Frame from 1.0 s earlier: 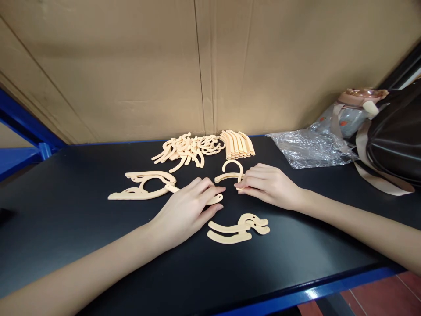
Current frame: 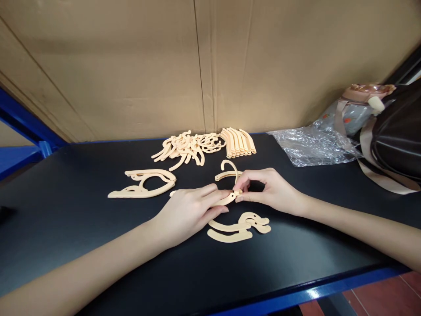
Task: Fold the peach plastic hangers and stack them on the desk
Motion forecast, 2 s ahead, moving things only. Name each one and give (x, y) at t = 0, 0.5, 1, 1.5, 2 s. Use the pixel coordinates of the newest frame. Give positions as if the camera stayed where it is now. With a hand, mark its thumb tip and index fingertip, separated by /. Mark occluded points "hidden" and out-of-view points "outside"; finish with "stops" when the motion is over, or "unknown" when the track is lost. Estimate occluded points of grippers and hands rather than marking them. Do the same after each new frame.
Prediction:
peach plastic hanger hook: (234, 168) (233, 172) (232, 178) (234, 175) (238, 168)

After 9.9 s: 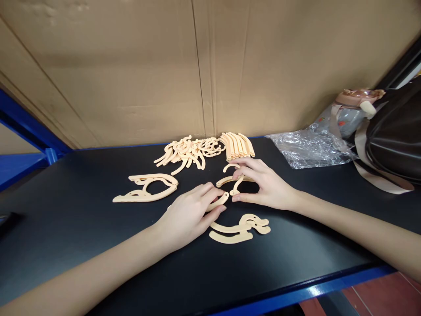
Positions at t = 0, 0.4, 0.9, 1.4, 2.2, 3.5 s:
peach plastic hanger arm: (208, 206) (209, 209) (201, 206) (198, 206) (198, 208) (189, 205)
peach plastic hanger hook: (238, 171) (238, 171) (241, 182) (232, 176) (238, 178) (241, 191)
left hand: (222, 206)/(224, 200) (224, 209)/(231, 197) (218, 208)/(237, 199) (214, 208)/(234, 205) (221, 206)/(236, 195) unknown
right hand: (233, 200)/(236, 184) (234, 202)/(237, 187) (235, 203)/(234, 195) (232, 209)/(230, 200) (233, 197)/(226, 186) unknown

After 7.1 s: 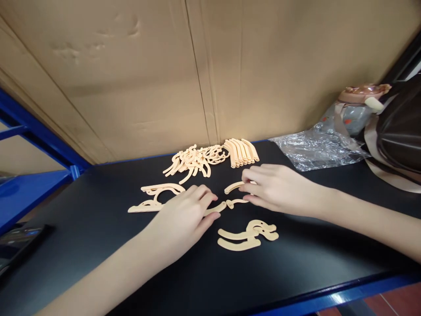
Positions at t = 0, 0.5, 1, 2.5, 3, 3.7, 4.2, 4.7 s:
peach plastic hanger arm: (205, 212) (202, 210) (200, 212) (213, 217) (212, 215) (205, 203) (205, 205) (213, 211)
peach plastic hanger hook: (245, 197) (243, 184) (246, 175) (240, 182) (237, 184) (237, 185) (237, 184) (246, 180)
left hand: (218, 209)/(216, 203) (230, 206)/(229, 207) (231, 202)/(230, 204) (232, 219)/(227, 216) (233, 219)/(227, 222) (235, 217)/(232, 216) (234, 215)/(229, 214) (228, 211)/(230, 200)
right hand: (247, 197)/(248, 192) (243, 197)/(248, 200) (240, 192)/(239, 193) (239, 201)/(235, 204) (238, 201)/(235, 205) (238, 202)/(237, 207) (236, 202)/(235, 206) (236, 201)/(236, 202)

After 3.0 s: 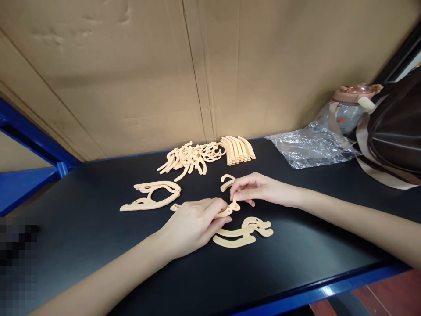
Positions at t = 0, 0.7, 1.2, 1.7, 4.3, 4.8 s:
peach plastic hanger arm: (208, 213) (200, 201) (201, 202) (209, 209) (204, 207) (195, 217)
peach plastic hanger hook: (233, 182) (232, 182) (233, 181) (242, 177) (210, 158) (208, 166)
peach plastic hanger arm: (228, 184) (228, 184) (228, 184) (228, 184) (228, 184) (244, 182)
left hand: (229, 217)/(222, 220) (230, 215)/(227, 214) (230, 213)/(225, 212) (224, 209)/(226, 198) (213, 195)/(213, 178) (211, 188)/(218, 189)
right hand: (234, 199)/(230, 203) (234, 200)/(232, 205) (231, 200)/(231, 204) (232, 199)/(231, 200) (266, 162)/(257, 158) (245, 183)/(245, 182)

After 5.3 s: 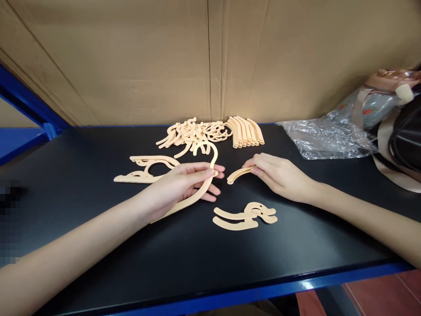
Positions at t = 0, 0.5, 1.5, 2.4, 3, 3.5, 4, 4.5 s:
peach plastic hanger arm: (187, 201) (188, 201) (193, 211) (217, 188) (211, 188) (214, 196) (244, 185) (244, 184)
peach plastic hanger hook: (213, 150) (216, 155) (224, 160) (221, 150) (236, 148) (236, 156) (244, 160) (244, 167)
peach plastic hanger arm: (247, 170) (251, 181) (249, 189) (253, 181) (258, 160) (243, 156) (246, 152) (244, 160)
left hand: (217, 173)/(226, 172) (219, 171)/(228, 172) (227, 187)/(233, 188) (231, 189)/(234, 181) (220, 190)/(228, 176) (225, 199)/(234, 185) (224, 191)/(231, 185) (221, 187)/(225, 182)
right hand: (254, 170)/(246, 171) (249, 186)/(258, 187) (243, 196)/(263, 190) (244, 189)/(262, 186) (250, 174)/(254, 159) (259, 173)/(242, 172) (261, 161)/(255, 163) (258, 165)/(251, 171)

